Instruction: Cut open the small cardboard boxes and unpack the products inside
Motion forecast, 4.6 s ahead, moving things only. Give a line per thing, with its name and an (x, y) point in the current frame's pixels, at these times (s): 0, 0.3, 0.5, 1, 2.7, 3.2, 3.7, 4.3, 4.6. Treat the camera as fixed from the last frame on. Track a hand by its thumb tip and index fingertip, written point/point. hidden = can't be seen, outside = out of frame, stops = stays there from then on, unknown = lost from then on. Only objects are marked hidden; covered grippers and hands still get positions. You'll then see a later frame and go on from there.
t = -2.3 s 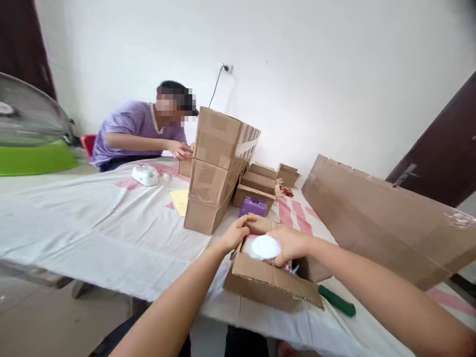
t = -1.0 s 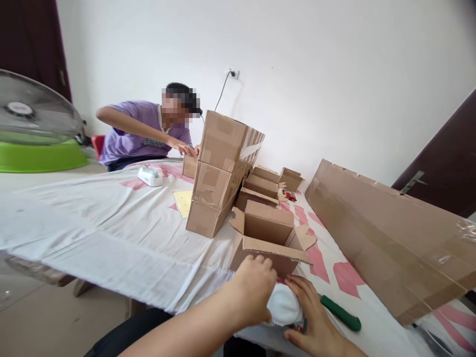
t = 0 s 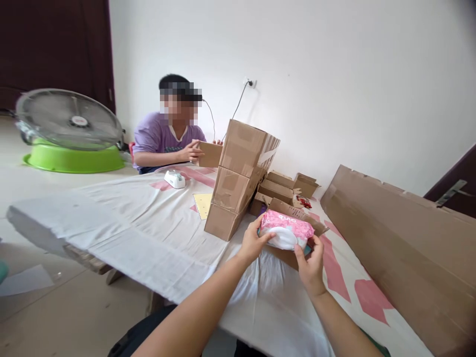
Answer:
pink wet wipes pack: (286, 231) (288, 229) (290, 232) (287, 239) (267, 220) stops
green-handled knife: (381, 349) (381, 349) (381, 349) (381, 349) (381, 349) (381, 349) (381, 349) (381, 349) (353, 331)
small taped cardboard box: (209, 154) (209, 154) (209, 154) (209, 154) (209, 154) (172, 217) (205, 256) (286, 286) (287, 286)
left hand: (275, 233)/(269, 214) (279, 232)/(270, 211) (278, 233)/(269, 214) (273, 242)/(266, 226) (260, 239)/(266, 231) (299, 249)/(309, 240) (277, 230)/(286, 224) (266, 264)/(273, 247) (270, 256)/(275, 246)
right hand: (298, 245)/(310, 234) (299, 243)/(308, 234) (293, 249)/(306, 238) (289, 253)/(303, 240) unknown

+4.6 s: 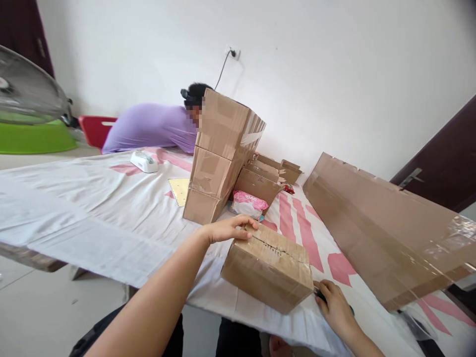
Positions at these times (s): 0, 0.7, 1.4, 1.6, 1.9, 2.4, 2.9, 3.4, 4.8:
green-handled knife: (324, 297) (293, 246) (288, 242) (287, 240) (292, 243) (294, 241) (289, 240) (308, 248) (332, 308)
left hand: (253, 239)/(258, 230) (243, 251)/(252, 235) (243, 251)/(253, 235) (243, 251)/(253, 234) (243, 251)/(252, 235) (243, 251)/(255, 231) (245, 238)/(258, 230) (248, 237)/(257, 230) (249, 236)/(257, 229)
right hand: (320, 296)/(311, 284) (279, 241)/(266, 235) (274, 242)/(260, 238) (273, 241)/(259, 236) (276, 245)/(264, 242) (281, 239)/(269, 236) (273, 238)/(262, 234) (285, 245)/(276, 241) (309, 238)/(302, 237)

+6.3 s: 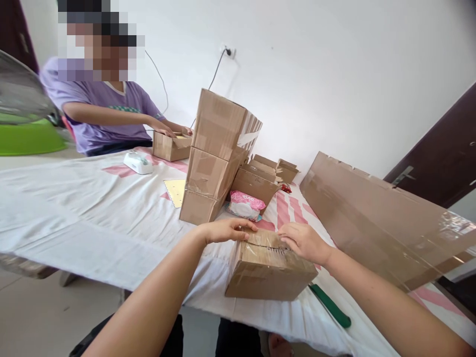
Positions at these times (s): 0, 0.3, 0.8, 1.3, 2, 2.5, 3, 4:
left hand: (252, 239)/(258, 233) (253, 240)/(259, 234) (252, 239)/(256, 232) (253, 239)/(259, 232) (253, 238)/(258, 231) (253, 242)/(259, 228) (254, 242)/(257, 231) (249, 218)/(251, 215)
right hand: (284, 236)/(277, 239) (259, 243)/(254, 250) (306, 234)/(301, 238) (346, 319)/(353, 327) (346, 316)/(344, 322) (295, 265)/(291, 257) (292, 240)/(290, 244) (292, 309)/(302, 302)

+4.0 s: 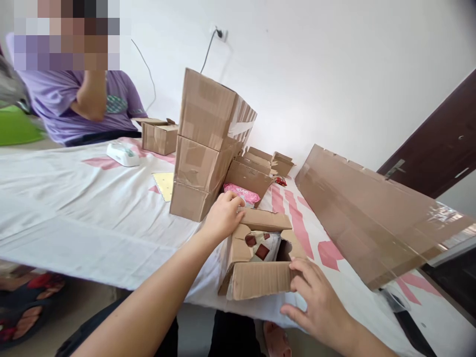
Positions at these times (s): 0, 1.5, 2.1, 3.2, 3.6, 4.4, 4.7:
small taped cardboard box: (262, 258) (265, 252) (264, 254) (258, 239) (245, 211) (253, 202) (253, 202)
white snack bag with brown squares: (263, 246) (263, 246) (259, 249) (284, 202) (285, 195) (255, 188) (262, 194)
left hand: (242, 211)/(244, 208) (236, 271)/(245, 219) (237, 278)/(255, 224) (238, 238)/(237, 229) (229, 207)/(236, 198) (238, 189)/(237, 188) (241, 195)/(241, 189)
right hand: (285, 299)/(295, 293) (285, 274)/(287, 229) (272, 255)/(274, 248) (309, 205)/(305, 206) (305, 190)/(303, 193) (262, 197)/(264, 187) (267, 205)/(270, 194)

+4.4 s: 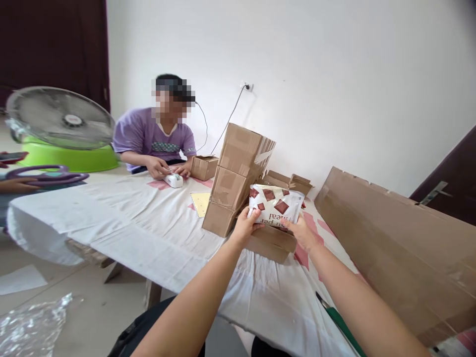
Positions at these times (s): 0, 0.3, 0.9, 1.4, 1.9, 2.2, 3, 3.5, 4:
white snack bag with brown squares: (275, 207) (281, 213) (267, 255) (266, 251) (265, 252) (264, 250) (264, 253) stops
left hand: (261, 208)/(259, 208) (264, 214)/(263, 208) (250, 266)/(254, 254) (254, 250)/(247, 248) (250, 244)/(245, 246) (250, 244)/(243, 250) (251, 245)/(242, 252) (251, 245)/(241, 252) (252, 250)/(243, 248)
right hand: (281, 216)/(283, 208) (285, 224)/(288, 214) (268, 268)/(273, 253) (268, 266)/(275, 254) (271, 267)/(282, 252) (270, 267)/(282, 253) (268, 270)/(280, 254) stops

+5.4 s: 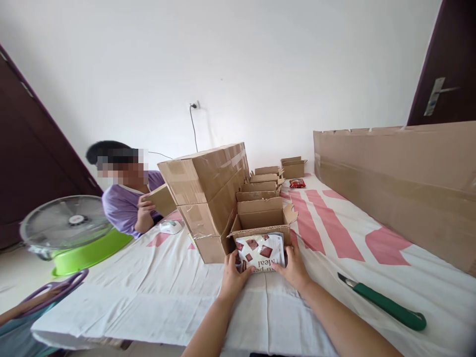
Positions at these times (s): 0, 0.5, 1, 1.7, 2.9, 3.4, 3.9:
small taped cardboard box: (162, 200) (162, 200) (162, 200) (179, 280) hidden (275, 288) (278, 322)
left hand: (252, 265)/(240, 250) (246, 262)/(244, 259) (248, 272)/(252, 260) (168, 293)/(169, 280) unknown
right hand: (274, 261)/(282, 252) (277, 254)/(283, 248) (273, 274)/(265, 255) (273, 274)/(265, 260) unknown

